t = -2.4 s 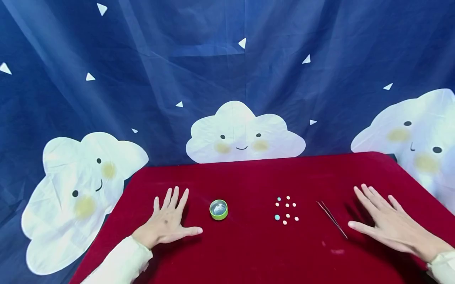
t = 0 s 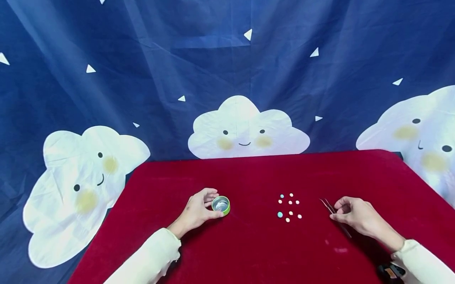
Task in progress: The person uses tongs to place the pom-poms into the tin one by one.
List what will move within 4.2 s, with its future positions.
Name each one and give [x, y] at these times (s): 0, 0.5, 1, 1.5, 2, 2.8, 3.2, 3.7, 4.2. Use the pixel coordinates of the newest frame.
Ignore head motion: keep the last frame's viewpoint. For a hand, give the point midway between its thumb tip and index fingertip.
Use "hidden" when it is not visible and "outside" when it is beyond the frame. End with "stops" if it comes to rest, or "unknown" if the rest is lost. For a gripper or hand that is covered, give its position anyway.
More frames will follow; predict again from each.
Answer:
metal tweezers: [336, 217] [337, 217] [326, 209] [316, 202] [304, 201] [297, 201] [293, 198] [280, 196] [265, 195]
pale yellow pom-pom: [280, 202] [280, 202] [280, 202] [280, 202] [280, 202] [280, 201] [275, 198] [261, 196] [246, 196]
right hand: [335, 216] [338, 218] [329, 215] [318, 208] [307, 206] [299, 206] [295, 202] [281, 200] [265, 198]

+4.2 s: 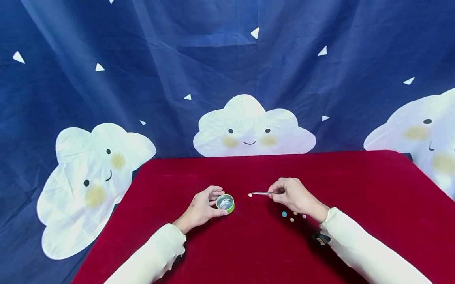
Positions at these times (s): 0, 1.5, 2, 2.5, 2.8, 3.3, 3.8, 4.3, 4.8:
metal tweezers: [269, 194] [249, 199] [262, 194] [279, 194] [287, 196] [295, 197] [304, 195] [305, 195] [301, 193]
pale yellow pom-pom: [250, 195] [227, 207] stops
right hand: [270, 197] [252, 202] [263, 197] [280, 199] [289, 200] [298, 201] [307, 200] [307, 200] [302, 197]

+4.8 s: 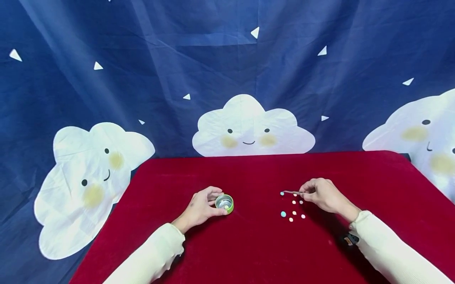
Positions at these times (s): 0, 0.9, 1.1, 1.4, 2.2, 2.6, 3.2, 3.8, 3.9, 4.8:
metal tweezers: [300, 193] [268, 189] [264, 190] [256, 192] [246, 198] [251, 197] [264, 194] [275, 194] [279, 194] [298, 200]
small blue pom-pom: [282, 193] [251, 192] [246, 192] [239, 195] [228, 203] hidden hidden hidden hidden hidden
right hand: [301, 197] [270, 193] [265, 194] [257, 196] [248, 200] [253, 200] [266, 199] [278, 199] [281, 199] [301, 206]

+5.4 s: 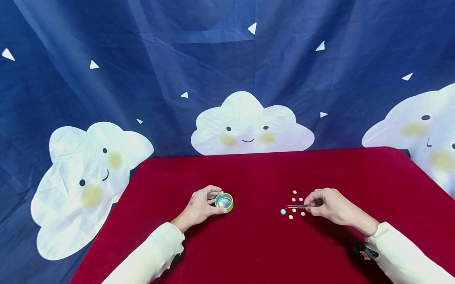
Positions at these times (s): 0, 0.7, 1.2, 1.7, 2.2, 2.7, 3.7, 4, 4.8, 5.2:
metal tweezers: [304, 206] [300, 203] [291, 197] [280, 193] [270, 189] [258, 189] [246, 193] [245, 197] [257, 194] [267, 194]
large blue pom-pom: [283, 211] [281, 206] [273, 200] [262, 196] [252, 193] [241, 192] [228, 198] [227, 202] stops
right hand: [306, 212] [303, 208] [295, 201] [284, 196] [273, 193] [261, 193] [248, 196] [249, 199] [259, 199] [270, 198]

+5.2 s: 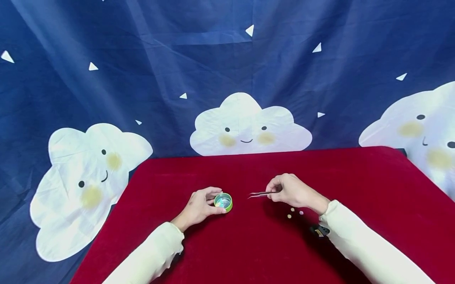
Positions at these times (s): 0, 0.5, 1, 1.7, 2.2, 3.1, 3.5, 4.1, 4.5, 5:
metal tweezers: [266, 193] [277, 191] [291, 192] [302, 190] [309, 190] [311, 191] [308, 188] [294, 187] [282, 186] [266, 186]
pale yellow pom-pom: [293, 191] [293, 191] [293, 191] [293, 191] [293, 191] [293, 191] [290, 190] [277, 189] [265, 188] [249, 189]
right hand: [269, 198] [280, 197] [294, 198] [306, 196] [312, 195] [312, 194] [309, 192] [296, 191] [283, 189] [268, 189]

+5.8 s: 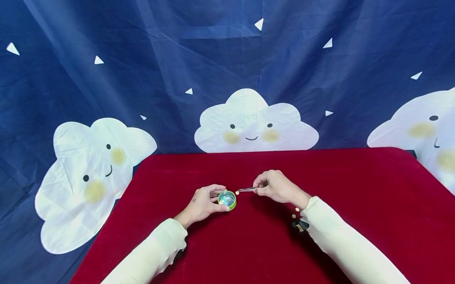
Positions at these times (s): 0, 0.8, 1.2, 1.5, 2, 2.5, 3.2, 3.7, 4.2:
metal tweezers: [254, 189] [254, 193] [262, 191] [273, 190] [286, 191] [300, 194] [312, 202] [315, 208] [313, 210]
right hand: [255, 192] [255, 196] [263, 195] [273, 195] [288, 196] [302, 200] [315, 207] [318, 213] [317, 216]

